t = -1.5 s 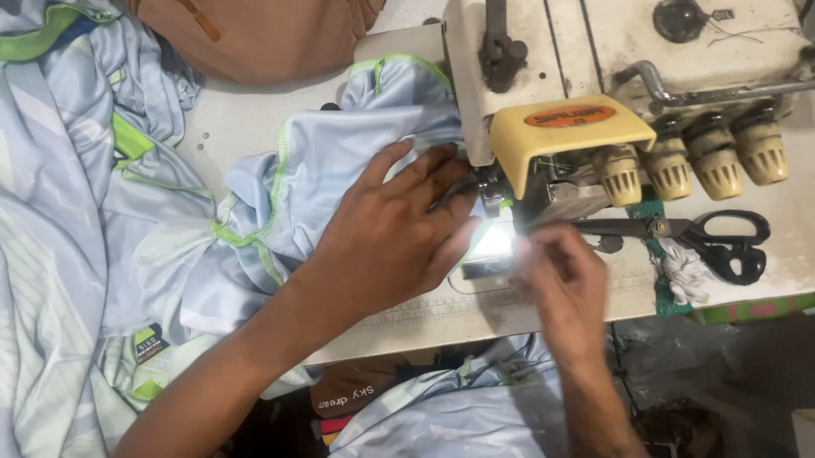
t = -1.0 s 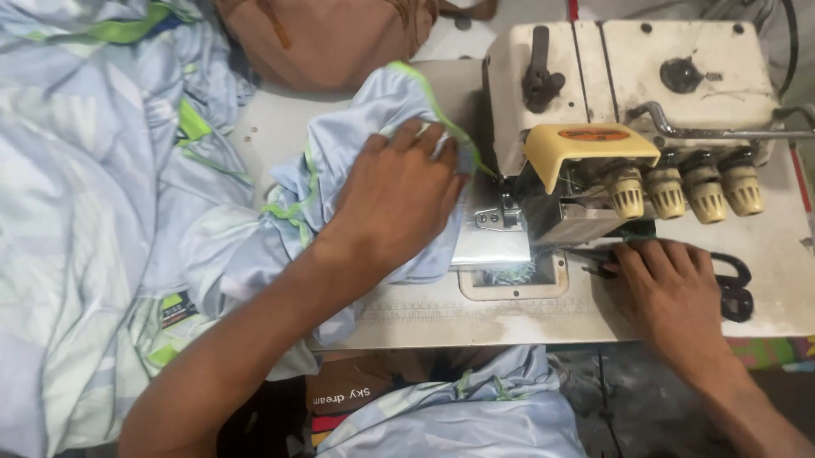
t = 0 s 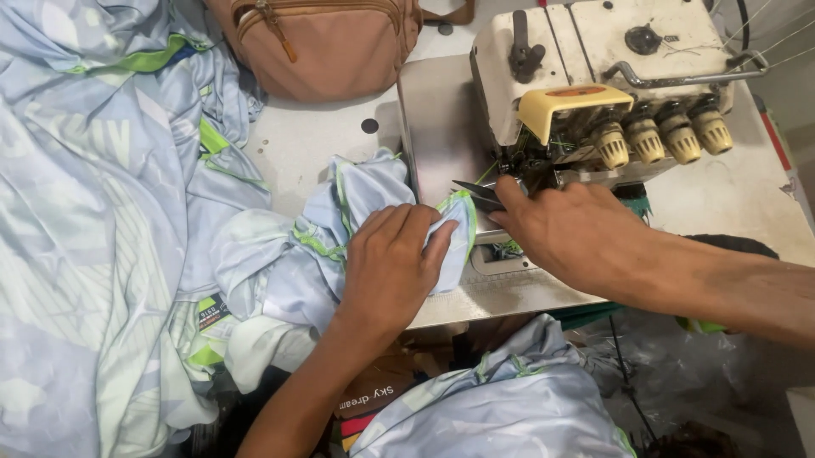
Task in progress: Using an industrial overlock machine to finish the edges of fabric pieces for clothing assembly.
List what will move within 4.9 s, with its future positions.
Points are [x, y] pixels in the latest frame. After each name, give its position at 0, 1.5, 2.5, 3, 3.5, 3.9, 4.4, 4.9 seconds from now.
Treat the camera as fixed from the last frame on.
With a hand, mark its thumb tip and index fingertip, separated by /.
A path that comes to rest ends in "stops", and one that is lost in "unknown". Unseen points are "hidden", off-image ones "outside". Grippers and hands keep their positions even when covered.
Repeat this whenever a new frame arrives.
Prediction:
black tailor's scissors: [599, 235] [670, 220] [685, 221] stops
light blue jersey with green trim: [331, 248] outside hidden hidden hidden hidden hidden hidden
light blue jersey with green trim: [108, 178] [108, 178] [97, 124] [151, 140] [338, 193] [417, 283] [241, 193] [232, 172]
left hand: [453, 222]/[432, 230] outside [99, 73]/[75, 26] unknown
right hand: [495, 224]/[523, 213] [674, 223]/[626, 203] [613, 281]/[595, 236] [494, 391]/[463, 346] unknown

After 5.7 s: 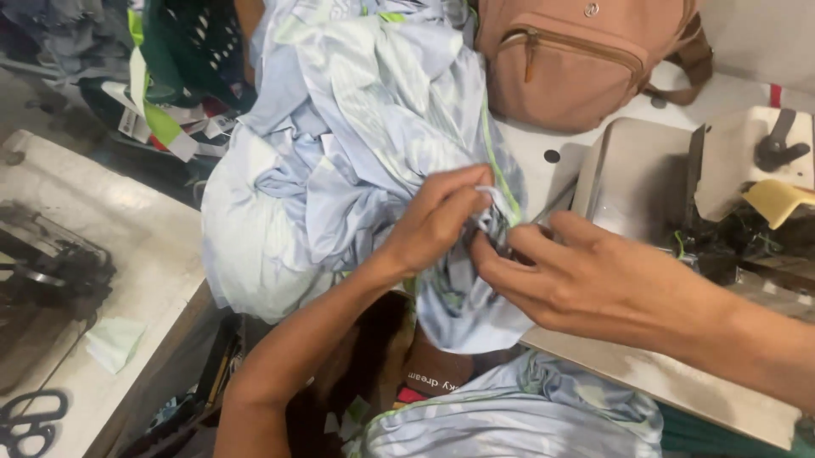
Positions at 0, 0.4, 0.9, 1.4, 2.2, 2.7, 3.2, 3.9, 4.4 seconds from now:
light blue jersey with green trim: [414, 165] [430, 178] [397, 165] [423, 164] [429, 168] [429, 162] [492, 161] [498, 159] [472, 183]
left hand: [486, 193]/[468, 210] [556, 80]/[514, 86] [568, 262]/[593, 251] [561, 231]/[529, 226] [534, 241]/[541, 223] [494, 216]/[511, 219] [658, 197]/[679, 196] [658, 171]/[656, 164] [561, 281]/[561, 253]
right hand: [541, 257]/[508, 252] [546, 173]/[516, 160] [559, 350]/[544, 342] [571, 346]/[557, 325] [629, 260]/[637, 277] [597, 342]/[602, 315] [629, 344]/[631, 339] [691, 290]/[690, 287] [664, 296]/[663, 290]

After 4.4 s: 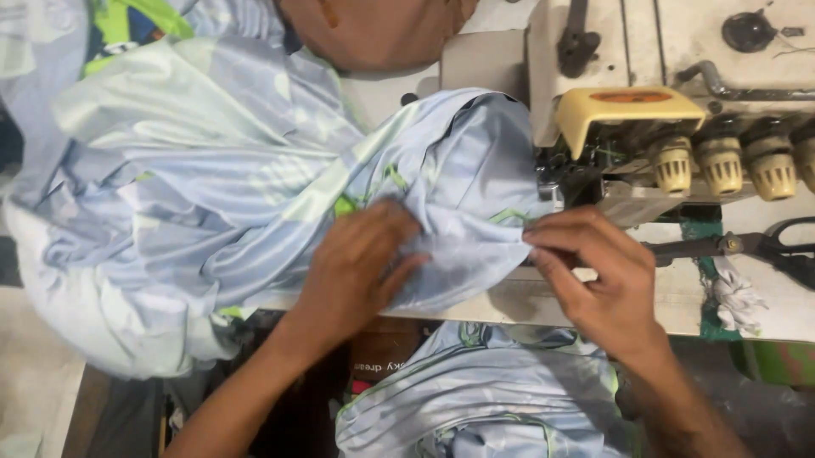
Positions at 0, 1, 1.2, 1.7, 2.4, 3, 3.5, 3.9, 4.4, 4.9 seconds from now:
light blue jersey with green trim: [280, 191] [281, 179] [293, 178] [294, 163] [279, 154] [259, 168] [296, 187] [308, 167] [307, 153] [284, 176]
left hand: [427, 263]/[417, 231] [504, 232]/[516, 248] [473, 259]/[530, 258] [488, 271]/[520, 200] [451, 256]/[431, 237] [419, 305]/[413, 289] [502, 253]/[509, 261] [480, 257]/[523, 240] [419, 326]/[388, 167] [423, 233]/[427, 215]
right hand: [533, 247]/[529, 241] [583, 315]/[565, 309] [557, 332]/[549, 321] [546, 277]/[546, 266] [532, 239]/[534, 223] [526, 244]/[529, 226] [571, 328]/[566, 317] [557, 307]/[546, 302] [551, 251]/[540, 242] [531, 257]/[528, 245]

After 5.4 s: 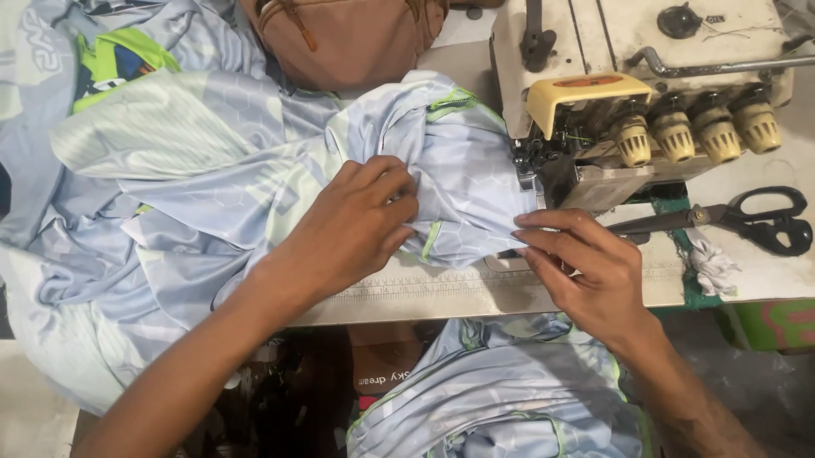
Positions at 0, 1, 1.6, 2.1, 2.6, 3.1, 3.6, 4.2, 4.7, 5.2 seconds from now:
light blue jersey with green trim: [274, 197] [307, 182] [289, 166] [293, 194] [300, 175] [273, 174] [292, 185] [295, 174] [266, 169] [298, 193]
left hand: [409, 235]/[404, 220] [474, 257]/[503, 242] [447, 219]/[445, 204] [537, 325]/[527, 237] [465, 273]/[506, 215] [433, 221]/[409, 202] [489, 215]/[529, 207] [492, 269]/[503, 214] [431, 216]/[410, 190] [556, 376]/[526, 364]
right hand: [522, 245]/[518, 237] [535, 306]/[530, 297] [530, 227]/[523, 219] [543, 267]/[522, 257] [527, 275]/[528, 263] [522, 225]/[521, 213] [536, 274]/[528, 261] [527, 267]/[526, 253] [512, 231]/[512, 219] [524, 297]/[518, 284]

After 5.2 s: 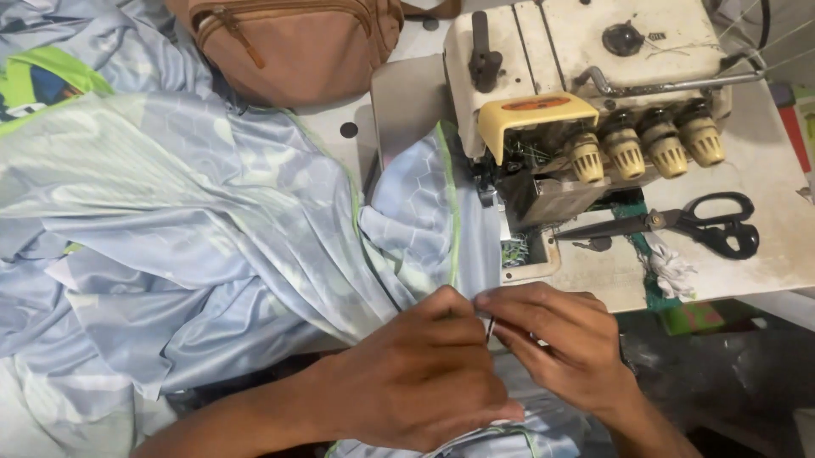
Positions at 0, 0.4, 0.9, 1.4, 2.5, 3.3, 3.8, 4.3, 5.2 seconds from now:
light blue jersey with green trim: [242, 229] [243, 213] [245, 195] [373, 172] [265, 235] [245, 207] [271, 199] [282, 202] [271, 215]
left hand: [521, 412]/[492, 399] [472, 260]/[470, 262] [475, 268]/[460, 189] [284, 278]/[277, 219] [483, 286]/[506, 259] [452, 302]/[417, 269] [413, 283]/[411, 213] [416, 326]/[449, 242] [424, 256]/[461, 248]
right hand: [490, 321]/[483, 308] [500, 324]/[493, 316] [493, 249]/[488, 241] [496, 234]/[485, 231] [509, 297]/[502, 294] [492, 243]/[487, 235] [524, 286]/[515, 287] [496, 287]/[491, 277] [507, 300]/[492, 290]

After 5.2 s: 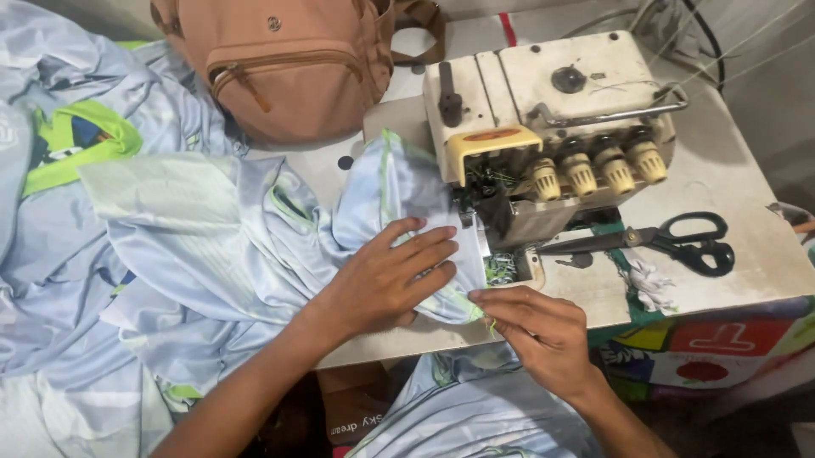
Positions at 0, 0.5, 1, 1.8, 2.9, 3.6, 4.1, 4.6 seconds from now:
black tailor's scissors: [647, 239] [647, 239] [647, 239] [647, 239] [641, 249] [583, 276] [578, 279] [612, 243]
light blue jersey with green trim: [274, 242] [253, 232] [283, 253] [282, 258] [230, 251] [232, 281] [228, 279] hidden
left hand: [414, 278]/[446, 269] [446, 274]/[444, 219] [460, 324]/[466, 317] [434, 276]/[467, 263] [384, 186]/[377, 185] [413, 291]/[412, 276] [398, 300]/[367, 256] unknown
right hand: [489, 315]/[475, 307] [487, 265]/[478, 256] [522, 255]/[516, 240] [498, 313]/[490, 301] [574, 267]/[584, 234] [494, 274]/[500, 267] [487, 285]/[499, 279] [595, 275]/[564, 257]

